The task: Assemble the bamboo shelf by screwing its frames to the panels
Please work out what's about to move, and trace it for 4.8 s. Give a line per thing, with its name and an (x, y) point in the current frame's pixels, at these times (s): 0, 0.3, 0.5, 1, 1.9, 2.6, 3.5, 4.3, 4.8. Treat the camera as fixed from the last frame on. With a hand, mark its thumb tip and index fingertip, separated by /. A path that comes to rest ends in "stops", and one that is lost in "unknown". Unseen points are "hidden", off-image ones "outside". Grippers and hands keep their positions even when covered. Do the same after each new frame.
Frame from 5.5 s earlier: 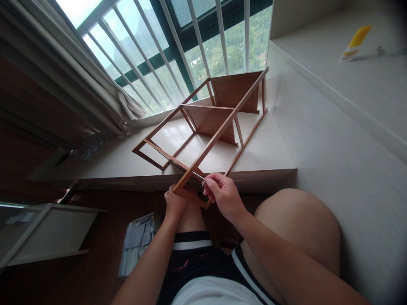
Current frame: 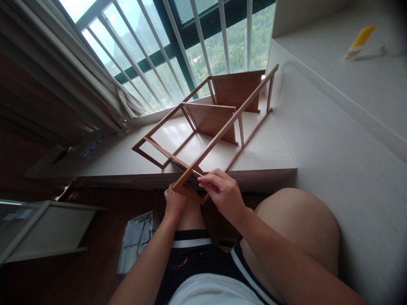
right hand: (203, 183)/(198, 181) (202, 183)/(200, 181) (203, 182)/(201, 180) (204, 180)/(202, 179) (207, 180)/(208, 177) (209, 176)/(211, 182) (211, 171)/(214, 181) (209, 173)/(211, 179) (207, 177)/(205, 174)

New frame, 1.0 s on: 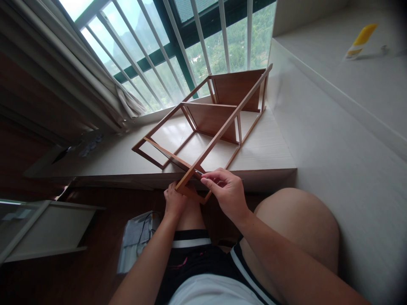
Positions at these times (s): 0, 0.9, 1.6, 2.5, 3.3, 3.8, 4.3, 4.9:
right hand: (204, 180)/(202, 179) (207, 180)/(208, 177) (209, 176)/(211, 182) (211, 171)/(214, 181) (209, 173)/(211, 179) (207, 176)/(205, 174) (209, 176)/(204, 174) (209, 180)/(201, 175)

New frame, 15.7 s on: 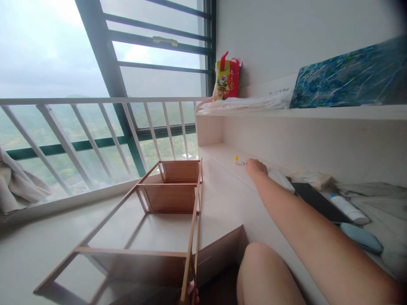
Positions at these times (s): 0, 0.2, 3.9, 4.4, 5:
bamboo shelf: hidden (156, 224) (160, 216) (164, 216) (166, 214)
small metal screw: hidden hidden (217, 176) (210, 224) (201, 283)
right hand: (250, 166)/(248, 165) (250, 166)/(249, 166) (215, 178)/(218, 180) (207, 271)/(212, 281) (203, 278)/(206, 288)

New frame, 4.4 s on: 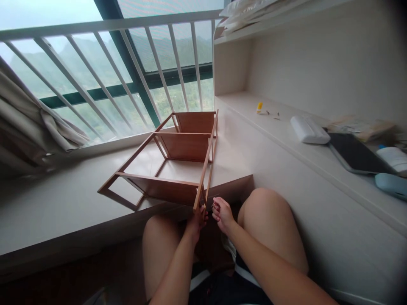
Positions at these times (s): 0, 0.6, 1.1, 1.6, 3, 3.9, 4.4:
small metal screw: (219, 166) (209, 205) (207, 205) (208, 206) (206, 207) hidden hidden
right hand: (214, 198)/(218, 205) (211, 202)/(213, 208) (209, 203)/(209, 208) (210, 206)/(211, 205) (207, 208)/(208, 208) (211, 201)/(210, 211) unknown

